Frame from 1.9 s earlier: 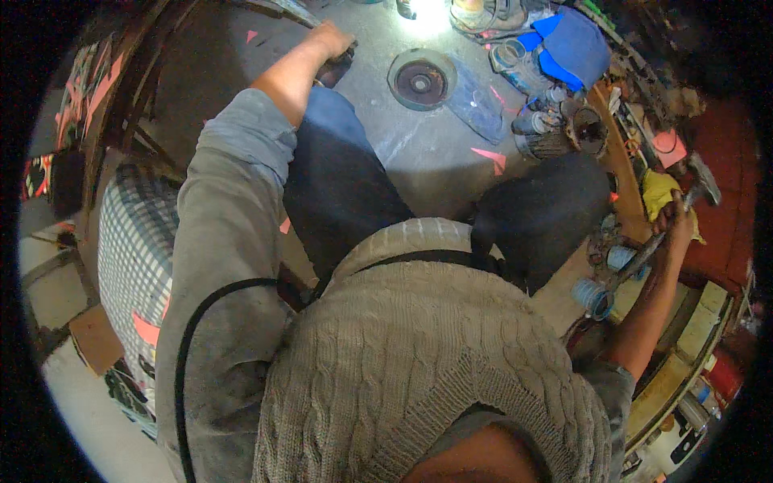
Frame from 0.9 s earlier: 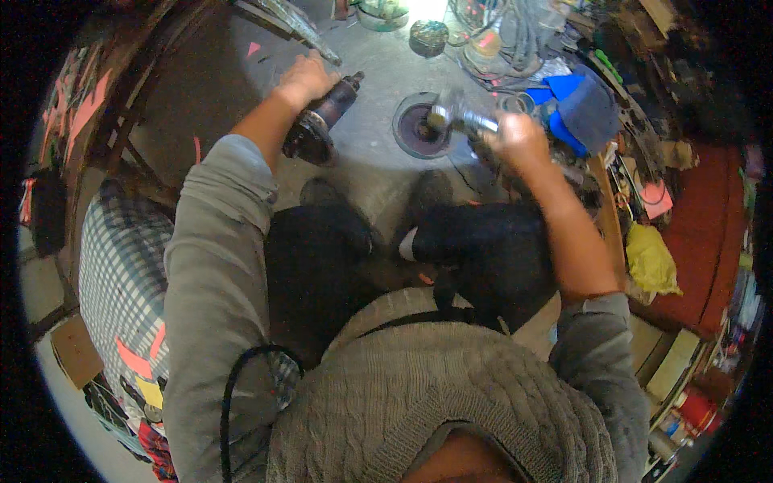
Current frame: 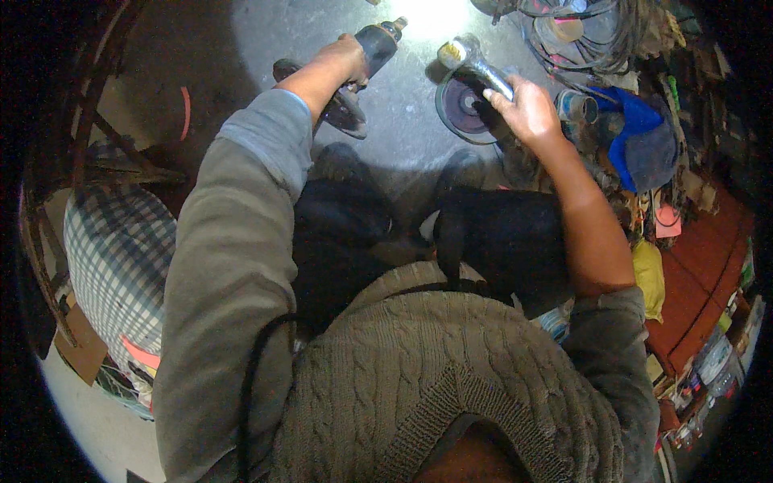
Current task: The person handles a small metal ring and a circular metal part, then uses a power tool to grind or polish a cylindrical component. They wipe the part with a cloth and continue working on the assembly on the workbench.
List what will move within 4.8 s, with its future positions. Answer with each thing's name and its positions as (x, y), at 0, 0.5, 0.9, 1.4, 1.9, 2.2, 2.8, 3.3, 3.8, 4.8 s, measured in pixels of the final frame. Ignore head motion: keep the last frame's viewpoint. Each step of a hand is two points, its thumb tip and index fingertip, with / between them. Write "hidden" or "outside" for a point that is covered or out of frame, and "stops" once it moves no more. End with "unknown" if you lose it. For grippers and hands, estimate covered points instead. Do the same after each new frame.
metal hammer: (495, 82) (506, 106) (496, 125) (491, 138) (539, 128) (539, 132) (499, 120) (464, 121) (452, 127) (372, 87)
cylindrical motor rotor with shaft and flange: (358, 63) (367, 59) (378, 52) (359, 71) (361, 89) (357, 91) (359, 90) (352, 85) (360, 82) (344, 92)
left hand: (360, 81)/(345, 48) (373, 71)/(364, 54) (396, 52)/(380, 37) (394, 55)/(367, 39) (398, 96)/(384, 58) (394, 92)/(379, 55) (404, 104)/(391, 69) (352, 110)/(345, 65) (356, 108)/(350, 62) (360, 103)/(361, 67)
right hand: (489, 94)/(506, 92) (500, 117)/(518, 114) (500, 141)/(514, 133) (495, 151)/(507, 143) (532, 137)/(545, 136) (533, 136)/(535, 145) (486, 106)/(497, 126) (452, 123)/(469, 115) (439, 124)/(449, 135) (383, 117)/(398, 106)

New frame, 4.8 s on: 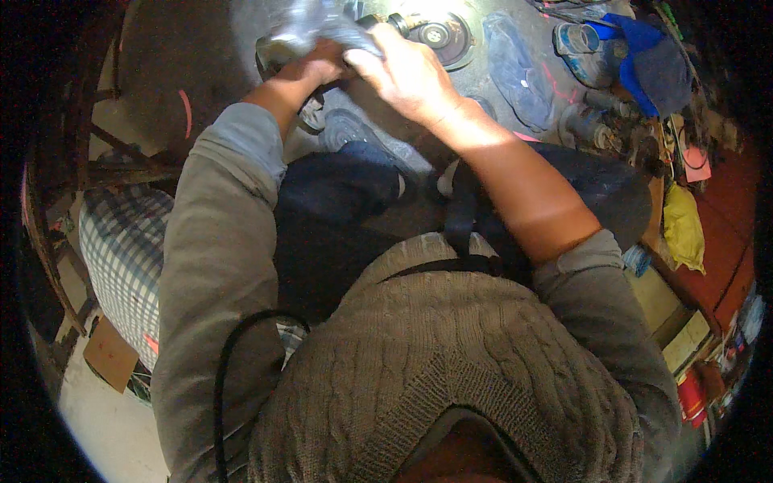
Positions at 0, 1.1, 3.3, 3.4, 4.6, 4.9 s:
metal hammer: (350, 36) (521, 72) hidden hidden (520, 88) (520, 88)
cylindrical motor rotor with shaft and flange: (336, 60) (347, 48) (271, 100) (265, 100) (230, 91) (230, 91)
round metal motor end cover: (437, 39) (437, 39) (412, 35) (417, 31) (458, 6) (458, 6)
left hand: (354, 67)/(347, 34) (353, 69)/(341, 31) (302, 67)/(274, 29) (294, 68)/(266, 29) (249, 97)/(206, 68) (263, 106)/(212, 81)
right hand: (366, 59)/(384, 52) (510, 59)/(507, 64) (443, 35)/(446, 40) (449, 34)/(450, 42) (496, 76)/(488, 36) (477, 71)/(470, 31)

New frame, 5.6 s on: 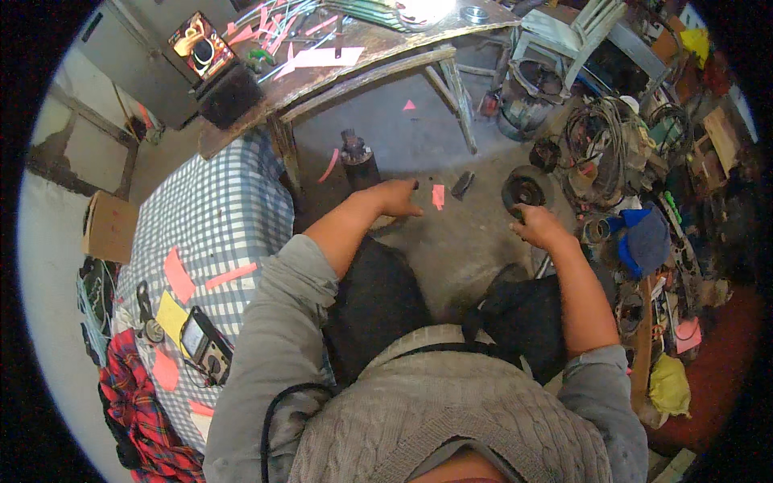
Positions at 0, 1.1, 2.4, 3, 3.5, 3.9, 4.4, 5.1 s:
grey-blue cloth: (649, 239) (649, 239) (649, 239) (522, 215) (510, 180) (554, 135) (497, 174) (466, 196)
left hand: (418, 214)/(415, 186) (413, 189)/(404, 164) (420, 195)/(412, 162) (516, 161)/(535, 176) (493, 146)/(510, 142) (531, 177)/(518, 130) (493, 207)/(506, 161) (475, 161)/(490, 156)
right hand: (514, 226)/(517, 206) (583, 174)/(588, 166) (672, 250)/(668, 265) (524, 163)/(533, 153) (495, 140)/(495, 124) (554, 120)/(556, 110) (482, 137)/(485, 122) (459, 181)/(468, 149)

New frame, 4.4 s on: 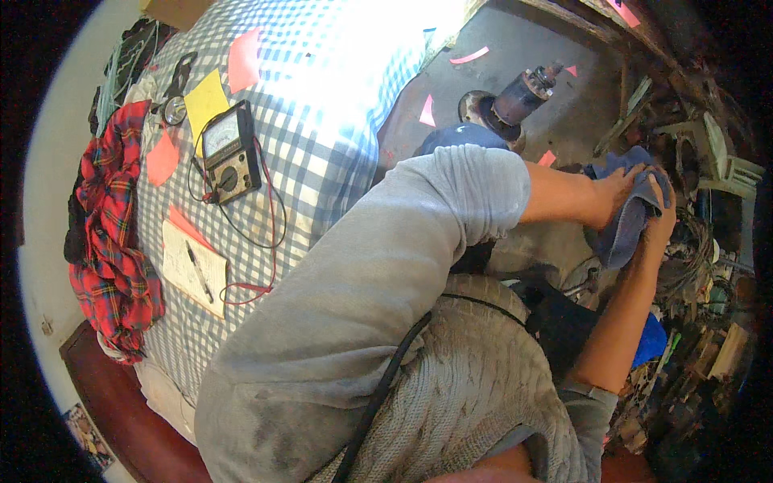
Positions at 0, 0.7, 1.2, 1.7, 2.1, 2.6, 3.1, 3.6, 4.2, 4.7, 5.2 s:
grey-blue cloth: (626, 205) (614, 208) (610, 246) (595, 253) (662, 258) (631, 218) (625, 254) (673, 346) (644, 352) stops
left hand: (604, 225)/(643, 206) (637, 189)/(642, 194) (578, 269)/(608, 264) (575, 273)/(610, 267) (658, 225)/(666, 202) (645, 199)/(641, 192) (620, 256)/(637, 236) (597, 224)/(630, 213) (578, 222)/(608, 207) (644, 179)/(680, 164) unknown
right hand: (653, 178)/(657, 167) (626, 196)/(640, 176) (633, 218)/(634, 219) (615, 225)/(617, 222) (683, 262)/(676, 245) (626, 234)/(647, 214) (641, 254)/(649, 239) (692, 343)/(701, 340) (640, 315)/(649, 315) (618, 269)/(635, 248) (615, 270)/(629, 252)

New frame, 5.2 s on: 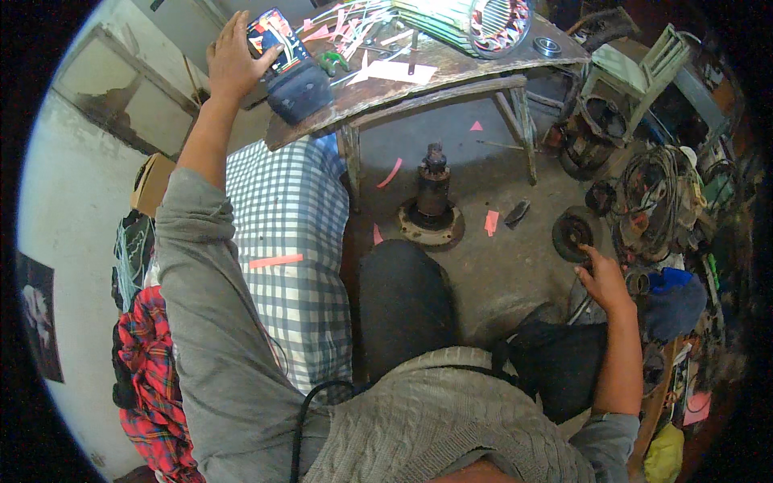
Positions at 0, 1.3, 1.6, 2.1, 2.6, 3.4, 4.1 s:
left hand: (276, 42)/(246, 11) (237, 37)/(223, 33) (280, 28)/(249, 4) (432, 174)/(430, 150) (437, 232)/(431, 221) (436, 229)/(436, 217) (395, 213)/(408, 199)
right hand: (579, 271)/(584, 246) (582, 271)/(587, 251) (585, 270)/(587, 250) (585, 268)/(587, 245) (580, 278)/(579, 254) (576, 281)/(578, 259) (692, 321)/(700, 306)

